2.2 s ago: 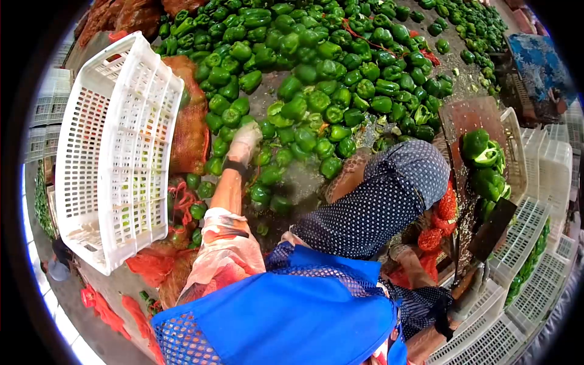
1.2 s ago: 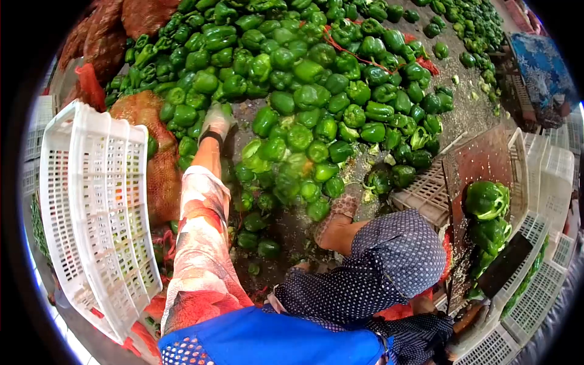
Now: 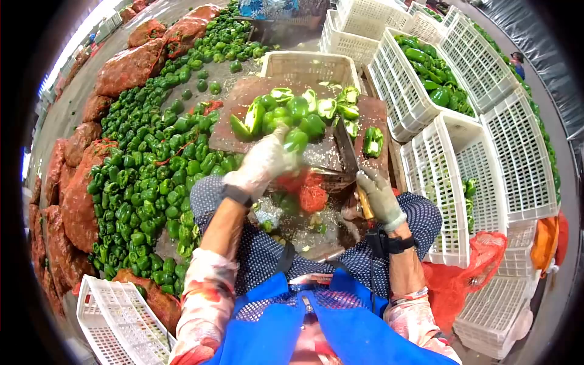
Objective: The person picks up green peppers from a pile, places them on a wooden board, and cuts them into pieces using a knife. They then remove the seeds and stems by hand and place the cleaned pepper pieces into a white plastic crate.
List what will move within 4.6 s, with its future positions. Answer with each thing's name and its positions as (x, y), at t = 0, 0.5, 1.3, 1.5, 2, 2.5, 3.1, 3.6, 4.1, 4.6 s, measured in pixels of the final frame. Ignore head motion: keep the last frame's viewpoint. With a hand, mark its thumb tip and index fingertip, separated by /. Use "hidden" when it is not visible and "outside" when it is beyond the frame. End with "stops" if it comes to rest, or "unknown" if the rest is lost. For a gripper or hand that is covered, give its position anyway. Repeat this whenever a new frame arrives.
cleaver with wooden handle: (351, 166) (333, 166) (321, 180) (320, 165) (322, 143) (327, 145) (317, 149) (336, 174) (338, 164) (319, 170)
green bell pepper: (295, 141) (310, 148) (310, 135) stops
green bell pepper: hidden hidden hidden hidden hidden hidden (165, 192) (288, 156) (310, 153) (310, 154)
left hand: (297, 143)/(294, 135) (290, 148)/(295, 142) (256, 145)/(256, 146) (172, 184)/(169, 175) (174, 255)/(174, 254) (184, 232)/(175, 226) (160, 196)/(160, 180) (296, 168)/(289, 137) (301, 149)/(301, 141) (299, 157)/(293, 153)
right hand: (359, 178)/(358, 172) (342, 190)/(342, 175) (328, 186)/(327, 176) (331, 171)/(329, 164) (332, 161)/(332, 150) (339, 156)/(338, 152) (324, 165)/(327, 155) (346, 189)/(343, 183) (353, 185)/(352, 174) (328, 192)/(326, 180)

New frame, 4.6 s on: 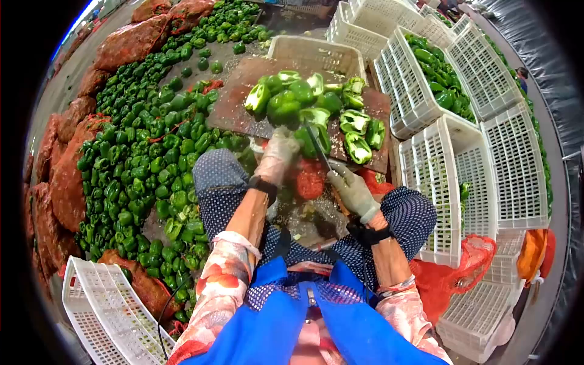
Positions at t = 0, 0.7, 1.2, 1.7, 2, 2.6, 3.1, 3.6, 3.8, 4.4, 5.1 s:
cleaver with wooden handle: (322, 157) (374, 107) stops
green bell pepper: (313, 141) (319, 143) (305, 143) (297, 129) (291, 118) (281, 99) (294, 99) (294, 100) (315, 93) hidden hidden
green pepper half: (357, 148) (357, 148) (357, 148) (357, 148) (357, 148) (357, 148) (357, 148) (357, 148) (357, 148) (357, 148) (324, 139)
left hand: (302, 143)/(295, 137) (300, 141)/(294, 133) (297, 132)/(302, 130) (292, 115)/(293, 111) (286, 125)/(290, 127) (259, 84)/(275, 82) (286, 98)/(286, 84) (285, 100)/(286, 83) (267, 87)/(284, 83) (244, 93)/(261, 90) (312, 127)/(311, 116)
right hand: (330, 180)/(328, 168) (373, 120)/(374, 110) (318, 146)/(312, 131) (297, 131)/(301, 112) (295, 123)/(298, 111) (311, 102)/(311, 93) (277, 126)/(277, 125) (293, 124)/(297, 111) (318, 109)/(306, 101) (458, 162)/(453, 161) (316, 157)/(329, 135)

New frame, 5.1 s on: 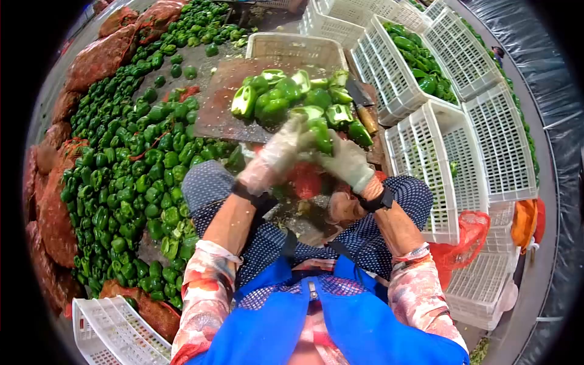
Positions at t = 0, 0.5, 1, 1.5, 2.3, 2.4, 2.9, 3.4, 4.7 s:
green pepper half: (318, 137) (281, 126) (268, 129) (266, 131) (276, 153) (276, 155) (299, 118) (335, 122) hidden
green pepper half: (360, 134) (360, 134) (360, 134) (360, 134) (360, 134) (360, 134) (360, 134) (360, 134) (339, 135)
left hand: (313, 128)/(306, 116) (294, 134)/(293, 111) (252, 111)/(271, 95) (264, 112)/(277, 95) (289, 115)/(287, 105) (282, 113)/(284, 105) (260, 107)/(263, 101) (320, 137)/(329, 120) (318, 123)/(318, 119)
right hand: (316, 157)/(326, 133) (279, 163)/(283, 148) (279, 166)/(284, 136) (279, 138)/(282, 124) (277, 144)/(280, 141) (277, 145)/(275, 142) (292, 136)/(302, 126) (323, 142)/(323, 135) (335, 145)/(342, 136)

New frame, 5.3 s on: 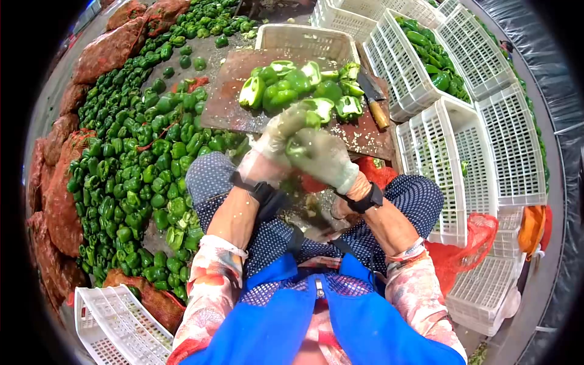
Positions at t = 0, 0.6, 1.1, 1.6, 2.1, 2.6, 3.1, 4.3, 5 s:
green bell pepper: (318, 110) (318, 110) (318, 110) (318, 110) (314, 109) (307, 120) (315, 124) hidden hidden
green pepper half: (297, 148) (296, 132) (296, 121) (395, 123) hidden hidden hidden hidden hidden
left hand: (305, 112)/(312, 103) (301, 119)/(301, 108) (301, 112)/(302, 98) (269, 99)/(280, 93) (256, 100)/(268, 94) (292, 114)/(293, 108) (293, 119)/(300, 109) (267, 125)/(272, 116) (263, 117)/(269, 106)
right hand: (294, 152)/(294, 136) (305, 125)/(307, 111) (296, 161)/(302, 147) (399, 133)/(389, 129) (324, 106)/(332, 95) (323, 127)/(319, 113) (319, 136)/(318, 121) (255, 164)/(250, 135) (253, 156)/(248, 125)

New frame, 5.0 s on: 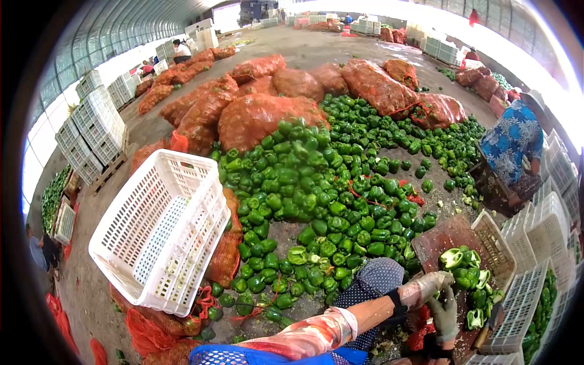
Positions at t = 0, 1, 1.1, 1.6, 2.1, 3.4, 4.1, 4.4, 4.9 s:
green bell pepper: hidden (448, 286) (451, 294) (448, 307) hidden hidden hidden hidden hidden
green pepper half: (474, 319) (474, 319) (474, 319) (474, 319) (474, 319) (452, 289) (451, 288) (449, 288) (449, 282)
left hand: (447, 282)/(453, 278) (450, 272)/(453, 269) (452, 279)/(456, 275) (451, 300)/(457, 292) (447, 297)/(456, 294) (454, 299)/(456, 292) (453, 295)/(456, 284) (447, 303)/(456, 296) (454, 278)/(455, 280)
right hand: (430, 299)/(443, 280) (450, 292)/(457, 286) (452, 297)/(461, 289) (436, 310)/(461, 295) (499, 342)/(500, 333) (442, 306)/(452, 296) (438, 301)/(444, 295) (439, 300)/(440, 299) (436, 300)/(442, 293)

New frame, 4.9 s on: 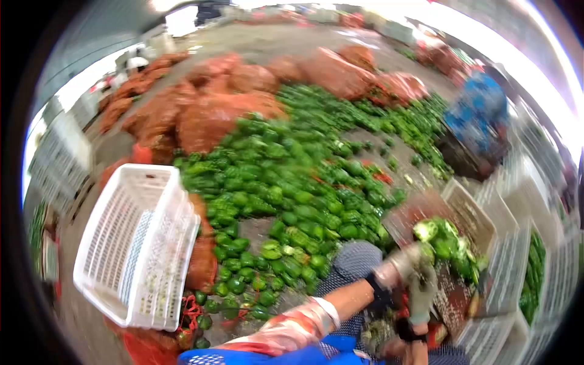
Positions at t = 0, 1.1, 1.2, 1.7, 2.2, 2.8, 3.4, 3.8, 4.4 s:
green pepper half: (425, 255) (519, 347) hidden hidden hidden hidden hidden hidden hidden
green pepper half: (475, 275) (475, 275) (475, 275) (472, 284) (436, 275) (442, 272) (440, 281) (442, 275) (440, 274)
left hand: (429, 251)/(432, 253) (439, 254)/(442, 256) (444, 257)/(445, 260) (443, 264)/(445, 261) (431, 257)/(441, 258) (455, 261)/(454, 260) (452, 272)/(452, 267) (455, 263)/(456, 261) (454, 263)/(456, 258)
right hand: (415, 275)/(420, 267) (517, 331)/(517, 326) (508, 303)/(506, 299) (466, 283)/(467, 284) (435, 287)/(443, 269) (433, 283)/(440, 272) (434, 287)/(437, 283) (433, 282)/(442, 273) (428, 280)/(437, 281)

